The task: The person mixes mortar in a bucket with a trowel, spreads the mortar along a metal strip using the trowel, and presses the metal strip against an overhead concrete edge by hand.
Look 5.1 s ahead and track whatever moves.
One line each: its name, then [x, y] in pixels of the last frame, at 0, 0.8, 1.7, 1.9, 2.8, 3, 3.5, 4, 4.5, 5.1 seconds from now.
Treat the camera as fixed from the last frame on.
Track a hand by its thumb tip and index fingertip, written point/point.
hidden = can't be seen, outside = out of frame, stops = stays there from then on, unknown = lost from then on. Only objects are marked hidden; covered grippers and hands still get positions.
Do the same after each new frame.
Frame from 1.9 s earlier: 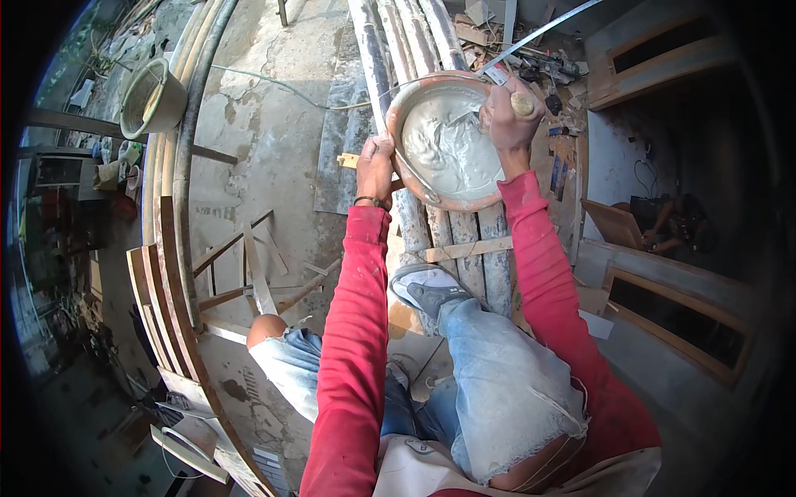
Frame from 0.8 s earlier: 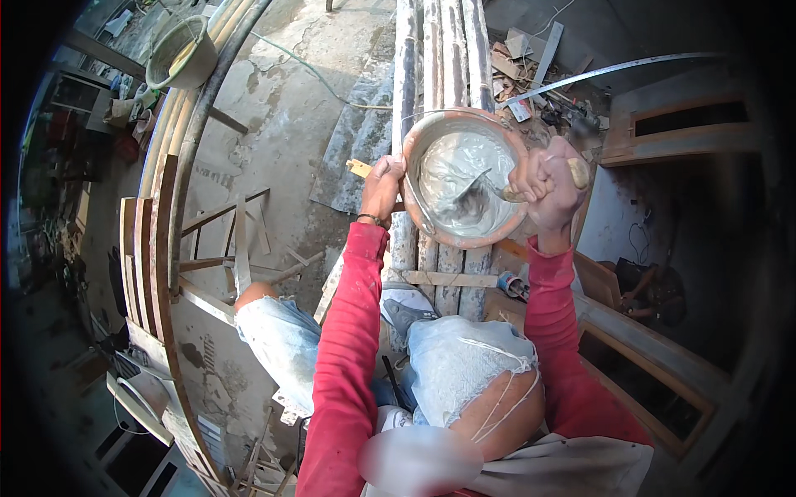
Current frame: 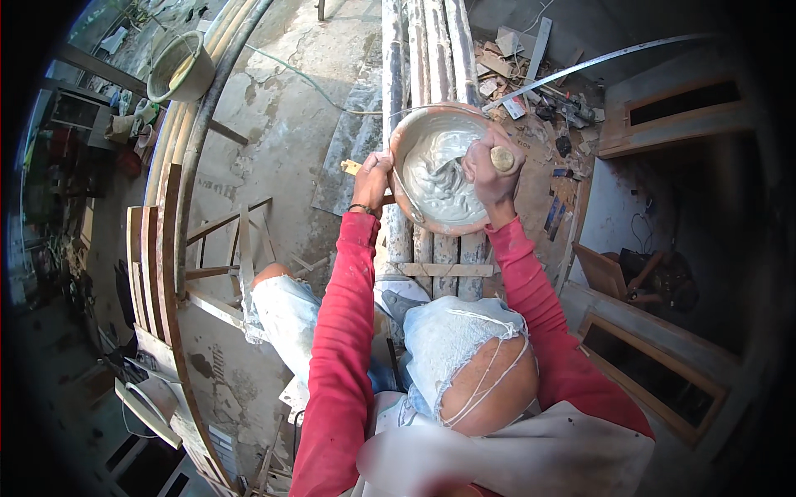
wooden-handled trowel: [483, 163] [493, 158] [478, 154] [520, 186] [523, 202] [482, 142] [499, 167] [484, 121] [516, 166] [493, 154]
right hand: [477, 147]/[482, 163] [495, 135]/[503, 150] [479, 133]/[491, 149] [552, 157]/[556, 178] [566, 183]/[564, 210] [477, 124]/[480, 140] [522, 141]/[528, 163] [496, 94]/[500, 117] [540, 132]/[544, 153] [490, 131]/[491, 148]

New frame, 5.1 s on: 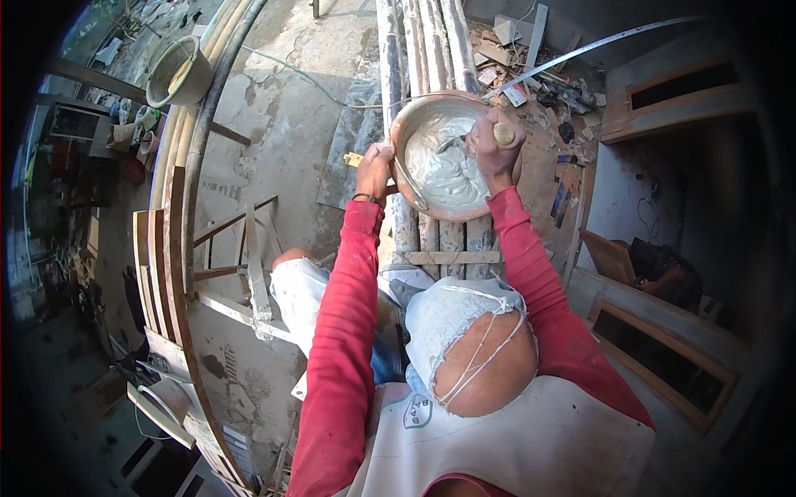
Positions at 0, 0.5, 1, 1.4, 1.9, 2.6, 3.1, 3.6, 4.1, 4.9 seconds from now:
wooden-handled trowel: [485, 138] [469, 117] [510, 162] [472, 112] [521, 175] [493, 155] [484, 105] [517, 184] [458, 138] [482, 131]
right hand: [480, 115]/[483, 132] [468, 90]/[474, 108] [550, 131]/[552, 158] [467, 84]/[475, 103] [550, 144]/[556, 166] [512, 134]/[512, 154] [479, 74]/[483, 98] [552, 162]/[556, 184] [463, 118]/[467, 135] [485, 111]/[486, 125]

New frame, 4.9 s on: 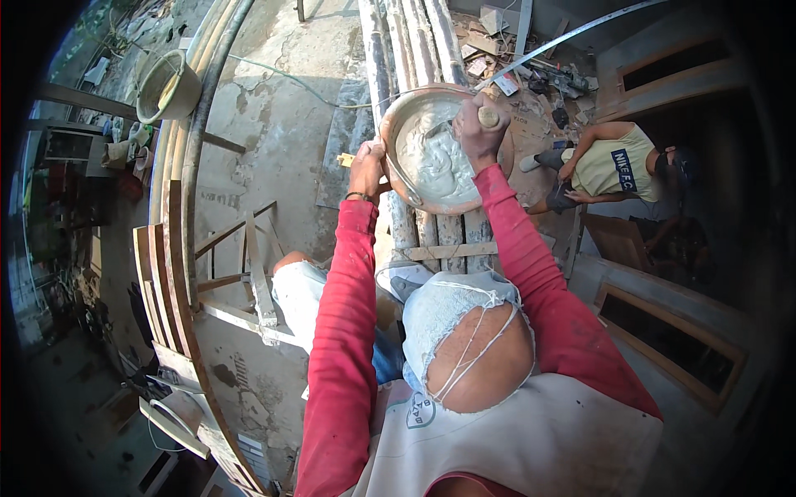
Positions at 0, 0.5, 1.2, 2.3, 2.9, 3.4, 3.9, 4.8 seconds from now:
wooden-handled trowel: [465, 122] [446, 113] [475, 153] [450, 105] [467, 152] [449, 142] [449, 112] [451, 99]
right hand: [467, 102]/[469, 116] [442, 93]/[451, 108] [485, 124]/[486, 140] [474, 61]/[482, 85] [473, 126]/[481, 140] [451, 116]/[459, 128] [449, 79]/[456, 96] [463, 69]/[465, 91]

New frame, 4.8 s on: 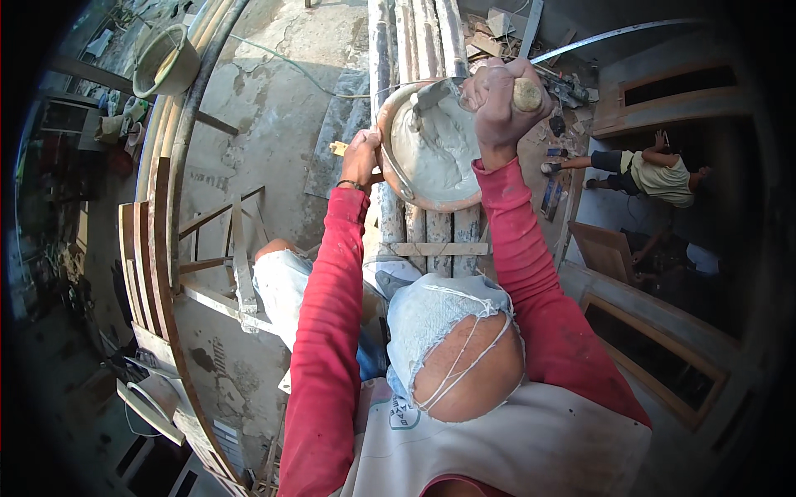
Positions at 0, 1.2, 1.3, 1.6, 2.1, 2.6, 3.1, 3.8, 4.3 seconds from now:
wooden-handled trowel: [473, 96] [528, 164] [520, 166] [471, 110] [512, 166] [468, 117] [478, 137] [508, 164] [469, 122]
right hand: [489, 68]/[488, 91] [541, 127]/[548, 152] [532, 130]/[540, 156] [474, 79]/[481, 102] [512, 141]/[516, 166] [456, 96]/[463, 113] [483, 110]/[483, 127] [528, 135]/[527, 155] [477, 100]/[482, 119]

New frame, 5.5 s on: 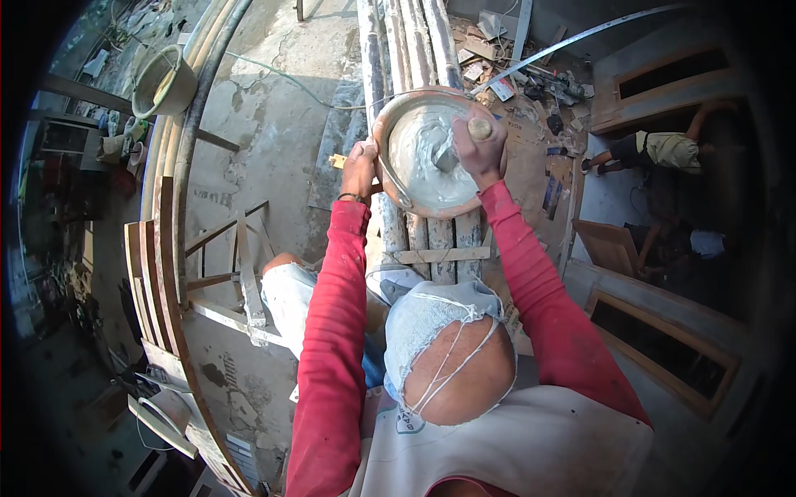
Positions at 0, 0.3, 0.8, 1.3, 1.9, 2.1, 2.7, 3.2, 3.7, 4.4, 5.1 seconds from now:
wooden-handled trowel: [463, 142] [456, 104] [451, 142] [447, 137] [461, 95] [454, 137] [469, 114] [480, 144] [498, 138] [528, 129] [503, 253]
left hand: [371, 148]/[378, 144] [364, 147]/[370, 145] [355, 147]/[362, 145] [359, 144]/[365, 142] [363, 148]/[369, 145] [371, 148]/[378, 145] [377, 145]/[381, 148] [375, 125]/[382, 135] [372, 133]/[371, 139] [316, 202]/[329, 208] [370, 163]/[380, 160]
right hand: [465, 117]/[474, 131] [466, 83]/[473, 104] [447, 127]/[459, 142] [438, 119]/[448, 132] [461, 73]/[465, 92] [458, 115]/[460, 129] [468, 91]/[470, 109] [459, 96]/[447, 96] [478, 101]/[465, 110] [570, 117]/[565, 138] [514, 286]/[524, 262]

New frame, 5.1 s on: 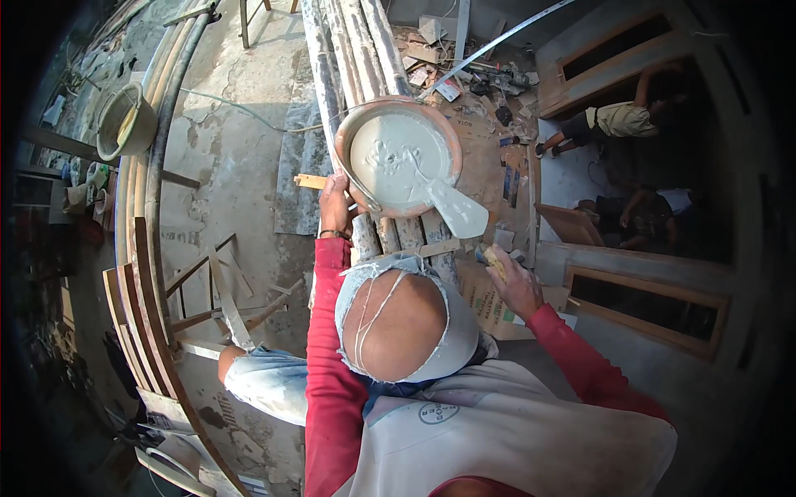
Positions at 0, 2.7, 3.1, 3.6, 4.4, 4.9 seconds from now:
wooden-handled trowel: [478, 241] [446, 149] stops
right hand: [493, 271]/[498, 246] [308, 293]/[314, 277] [466, 309]/[471, 304] [480, 356]/[491, 357] [501, 413]/[504, 411] [531, 393]/[527, 392]

